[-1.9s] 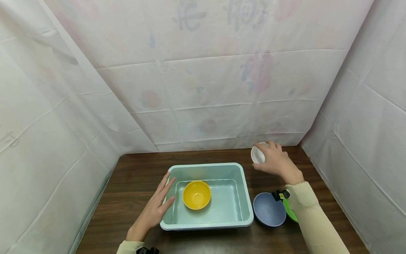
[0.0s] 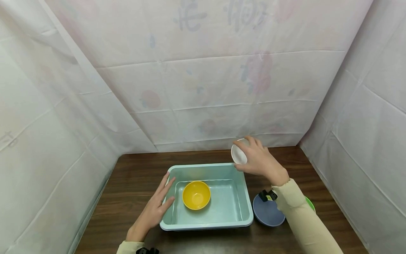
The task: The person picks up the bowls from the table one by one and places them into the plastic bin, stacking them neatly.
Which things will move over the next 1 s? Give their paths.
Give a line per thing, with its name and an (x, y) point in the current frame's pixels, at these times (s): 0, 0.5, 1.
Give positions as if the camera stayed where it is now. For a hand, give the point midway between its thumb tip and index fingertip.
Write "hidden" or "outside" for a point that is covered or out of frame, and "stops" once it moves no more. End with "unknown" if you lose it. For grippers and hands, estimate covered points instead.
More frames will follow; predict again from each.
white bowl: (244, 152) (236, 153) (231, 156)
right hand: (228, 154) (221, 157) (215, 159)

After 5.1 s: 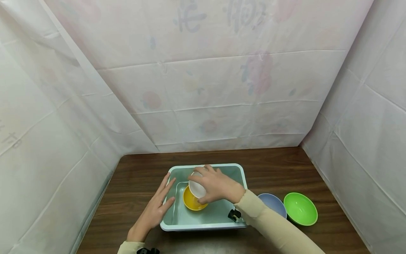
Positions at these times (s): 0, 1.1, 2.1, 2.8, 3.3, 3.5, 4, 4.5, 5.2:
white bowl: (202, 184) (198, 191) (197, 193) stops
right hand: (187, 191) (181, 200) (180, 203) stops

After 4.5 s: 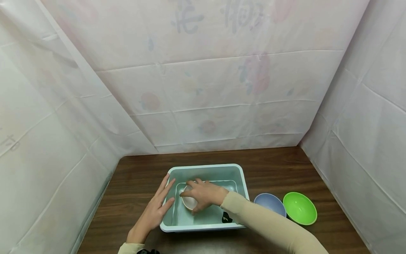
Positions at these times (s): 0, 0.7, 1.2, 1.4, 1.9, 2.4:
right hand: (180, 207) (179, 206) (180, 204) (180, 201) (186, 190) (192, 186)

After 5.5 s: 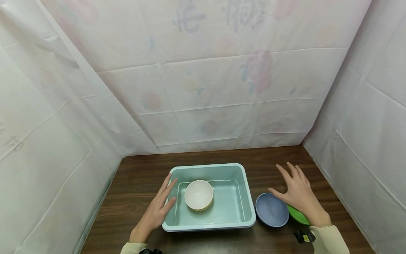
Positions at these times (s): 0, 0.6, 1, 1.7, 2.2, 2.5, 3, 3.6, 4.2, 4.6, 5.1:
right hand: (269, 178) (272, 190) (273, 191) (274, 195) (278, 199) (279, 203) (281, 206) (282, 207) (282, 207) (282, 205) (282, 200)

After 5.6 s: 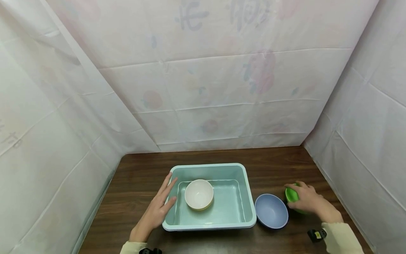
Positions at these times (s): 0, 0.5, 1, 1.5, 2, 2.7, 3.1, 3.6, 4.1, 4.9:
green bowl: (301, 198) (301, 194) (297, 188) (292, 182) (282, 176) (269, 168) (260, 165) (252, 162) (244, 164) (231, 168)
right hand: (283, 196) (283, 192) (279, 188) (273, 183) (263, 177) (251, 170) (241, 168) (234, 166) (225, 169) (213, 173)

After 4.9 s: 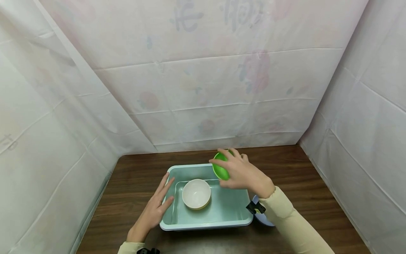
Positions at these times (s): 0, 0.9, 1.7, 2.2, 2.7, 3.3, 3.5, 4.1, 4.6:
green bowl: (228, 167) (217, 170) (213, 176) (210, 178) (206, 180) (201, 181) (200, 181) (199, 184) (198, 187)
right hand: (210, 172) (198, 176) (195, 182) (192, 185) (187, 188) (183, 190) (183, 191) (181, 194) (180, 197)

